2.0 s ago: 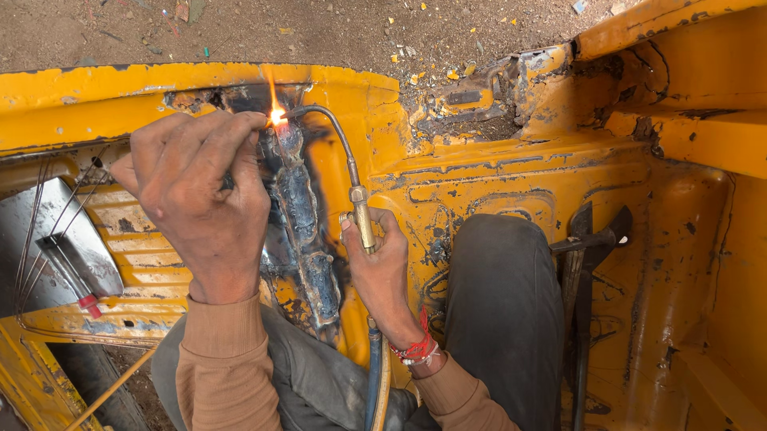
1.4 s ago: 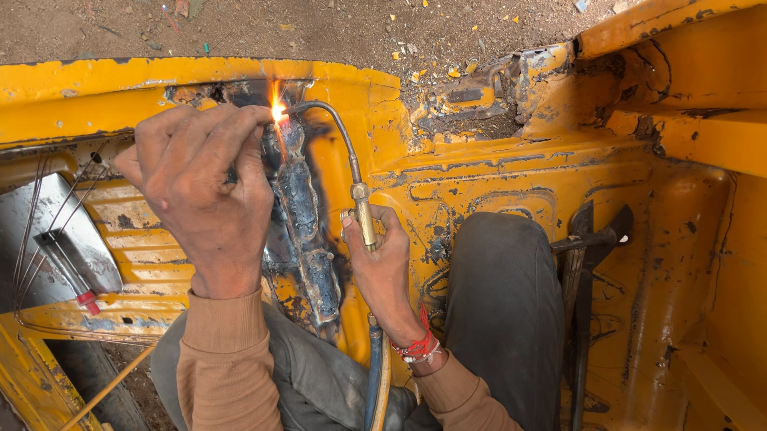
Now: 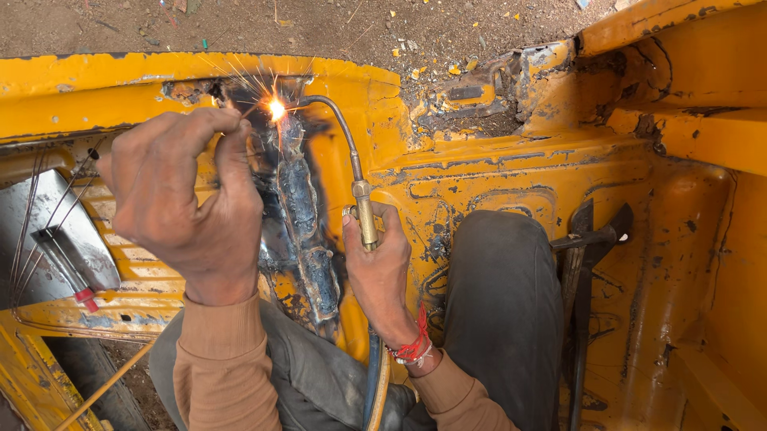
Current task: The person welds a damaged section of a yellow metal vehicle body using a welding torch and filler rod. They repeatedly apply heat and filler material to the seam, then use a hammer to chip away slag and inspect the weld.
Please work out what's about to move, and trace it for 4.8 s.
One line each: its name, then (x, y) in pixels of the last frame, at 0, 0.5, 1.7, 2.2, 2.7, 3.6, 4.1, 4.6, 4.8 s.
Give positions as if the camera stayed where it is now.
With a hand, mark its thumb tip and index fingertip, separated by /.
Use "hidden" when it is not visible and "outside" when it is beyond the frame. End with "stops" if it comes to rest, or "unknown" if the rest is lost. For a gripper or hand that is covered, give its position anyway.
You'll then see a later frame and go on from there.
brass gas welding torch: (363, 201) (362, 200) (412, 253) (312, 255) (322, 254) stops
thin copper filler rod: (249, 111) (253, 117) outside outside outside outside outside stops
wooden-handled hammer: (570, 283) (570, 283) (570, 283) (570, 283) (589, 282) (485, 136) (334, 147) (333, 145) (335, 138)
left hand: (235, 136)/(232, 120) (241, 139)/(234, 130) outside unknown
right hand: (347, 218)/(360, 215) (346, 217)/(361, 214) (377, 290)/(388, 283) (285, 306)/(322, 305) (572, 297)/(603, 299) (449, 176)/(454, 170) (320, 175)/(330, 137) (323, 188)/(337, 142) (328, 181)/(340, 138)

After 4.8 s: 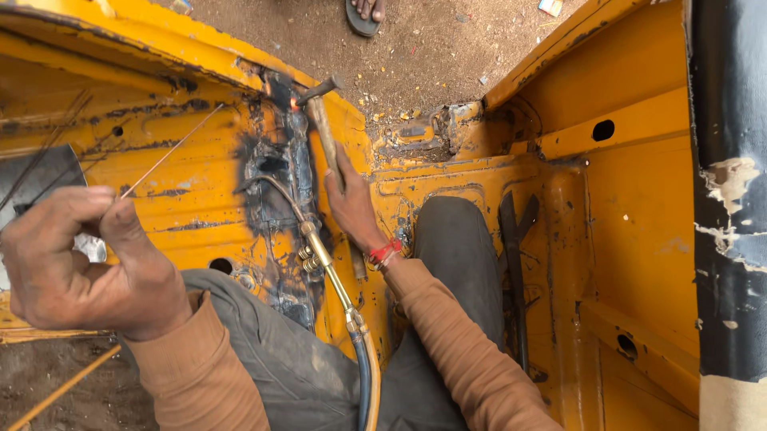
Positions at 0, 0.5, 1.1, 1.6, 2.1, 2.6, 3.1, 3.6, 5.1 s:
thin copper filler rod: (171, 151) (177, 155) (183, 152) (180, 163) (189, 157) (200, 157) (200, 157) (210, 158) (127, 171)
wooden-handled hammer: (331, 156) (336, 164) (344, 161) (335, 165) (356, 159) (333, 167) (344, 160) (334, 168) (522, 286)
left hand: (138, 221)/(115, 213) (140, 211)/(121, 210) (140, 201)/(121, 200) (148, 188)/(128, 199) (152, 195)/(133, 194) (169, 195)/(144, 194) (169, 191)/(150, 196) (181, 180)/(157, 190) (69, 183)/(61, 200)
right hand: (331, 176)/(341, 149) (333, 172)/(345, 145) (342, 169)/(353, 142) (334, 170)/(343, 144) (345, 171)/(359, 143) (330, 178)/(341, 147) (334, 173)/(346, 145) (329, 171)/(340, 146) (521, 282)/(529, 273)

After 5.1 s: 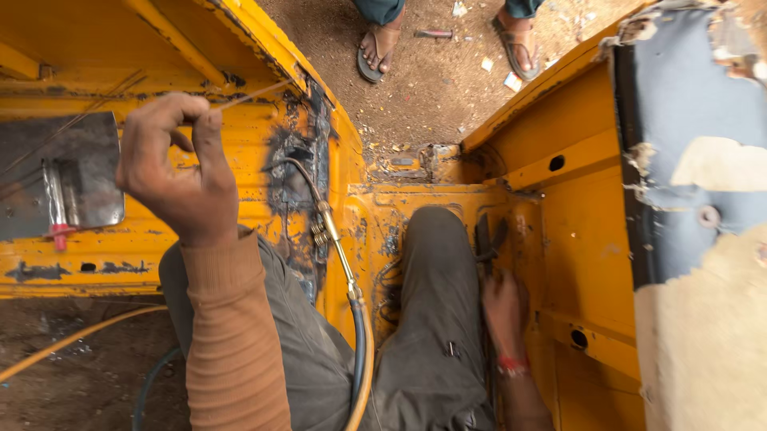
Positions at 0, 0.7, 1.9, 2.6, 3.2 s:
brass gas welding torch: (328, 223) (345, 227) (363, 181) stops
thin copper filler rod: (249, 97) (248, 122) (317, 115) (315, 125) (312, 128)
wooden-handled hammer: (489, 281) (476, 297) stops
left hand: (214, 95)/(200, 108) (225, 114)/(216, 122) (303, 118)/(300, 111) (304, 138)/(305, 129) (306, 139)/(304, 132)
right hand: (489, 278)/(495, 272) (331, 230)/(340, 245) (342, 195)/(348, 206) (349, 195)/(351, 191) (344, 199)/(350, 199)

